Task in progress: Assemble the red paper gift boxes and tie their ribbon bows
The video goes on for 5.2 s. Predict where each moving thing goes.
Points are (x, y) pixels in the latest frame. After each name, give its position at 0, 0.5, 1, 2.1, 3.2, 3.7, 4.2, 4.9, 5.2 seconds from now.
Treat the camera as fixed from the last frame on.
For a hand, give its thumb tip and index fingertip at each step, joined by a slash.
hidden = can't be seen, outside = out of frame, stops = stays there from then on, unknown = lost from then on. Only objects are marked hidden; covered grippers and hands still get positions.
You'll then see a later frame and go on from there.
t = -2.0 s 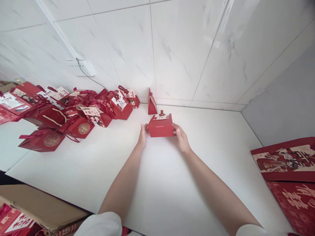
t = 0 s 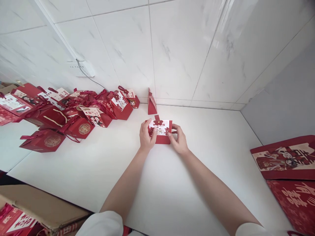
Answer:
red gift box with white illustrated card: (160, 131) (160, 131) (163, 127) (164, 123) (163, 123) (159, 123) (160, 123) (160, 126) (166, 124)
right hand: (169, 134)/(171, 125) (168, 134)/(169, 125) (174, 128)/(170, 121) (175, 128)/(173, 125) (173, 129)/(173, 128) (168, 133)/(168, 125) (169, 132)/(168, 126) (169, 130)/(169, 125) (173, 128)/(174, 123)

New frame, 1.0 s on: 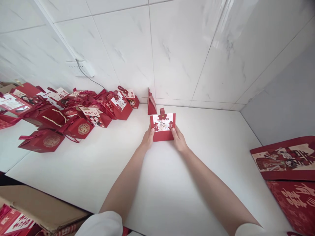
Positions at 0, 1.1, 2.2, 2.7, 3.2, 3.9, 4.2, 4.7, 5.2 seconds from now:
right hand: (174, 128)/(170, 122) (175, 128)/(172, 125) (173, 130)/(173, 128) (168, 133)/(168, 125) (169, 132)/(168, 126) (169, 131)/(169, 126) (172, 129)/(174, 123) (174, 129)/(173, 126) (173, 129)/(173, 127)

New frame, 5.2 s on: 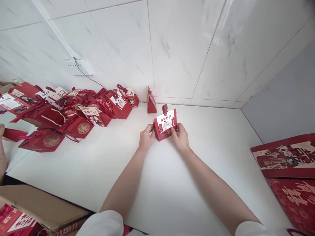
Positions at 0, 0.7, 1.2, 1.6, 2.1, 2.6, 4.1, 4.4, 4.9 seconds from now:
red gift box with white illustrated card: (165, 125) (167, 124) (167, 125) (167, 125) (167, 125) (164, 124) (157, 132) (158, 132) (168, 119)
left hand: (155, 130)/(156, 125) (155, 132)/(157, 127) (157, 133)/(157, 130) (157, 133)/(157, 131) (157, 133)/(157, 130) (153, 127)/(152, 125) (151, 130)/(146, 119) (152, 128)/(148, 119) (150, 125)/(153, 119)
right hand: (173, 128)/(173, 125) (174, 128)/(174, 125) (174, 128)/(174, 124) (174, 128)/(174, 124) (174, 128)/(174, 124) (172, 128)/(173, 126) (162, 140)/(162, 136) (161, 141)/(162, 138) (176, 127)/(172, 122)

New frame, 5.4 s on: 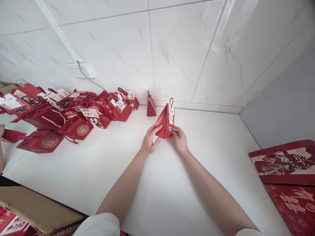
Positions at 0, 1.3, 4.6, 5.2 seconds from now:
red gift box with white illustrated card: (164, 123) (139, 150) hidden hidden
right hand: (174, 131)/(172, 126) (153, 161)/(152, 152) (155, 162)/(153, 157) (177, 141)/(176, 138)

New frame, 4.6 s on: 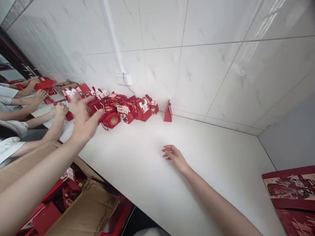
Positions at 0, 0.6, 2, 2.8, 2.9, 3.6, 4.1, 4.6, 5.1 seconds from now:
red floral gift box with gold characters: (168, 113) (170, 108) (179, 140) (178, 141) (178, 141) (178, 142) (179, 138) (174, 137) (178, 140)
right hand: (166, 151)/(165, 148) (187, 141)/(187, 139) (189, 133)/(183, 133) (187, 133)/(183, 134) (187, 133)/(183, 134) (184, 134)/(182, 135) (192, 131)/(191, 130) (190, 130)/(188, 131) (188, 134)/(184, 133)

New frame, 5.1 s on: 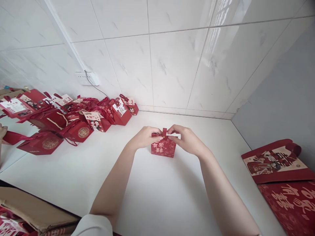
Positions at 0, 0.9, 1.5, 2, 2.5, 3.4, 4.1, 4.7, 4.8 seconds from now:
red floral gift box with gold characters: (163, 146) (163, 132) (162, 130) (162, 126) (163, 134) (163, 128) stops
left hand: (163, 137)/(164, 140) (160, 139)/(156, 129) (154, 134)/(152, 139) (157, 134)/(157, 128) (155, 132)/(155, 137) (156, 132)/(157, 130) (161, 137)/(157, 126) (158, 139)/(158, 140) (158, 139)/(158, 140)
right hand: (173, 136)/(168, 137) (171, 132)/(176, 124) (172, 135)/(172, 137) (167, 134)/(167, 127) (173, 130)/(172, 136) (173, 130)/(170, 130) (165, 136)/(167, 134) (167, 137)/(167, 139) (167, 138)/(167, 140)

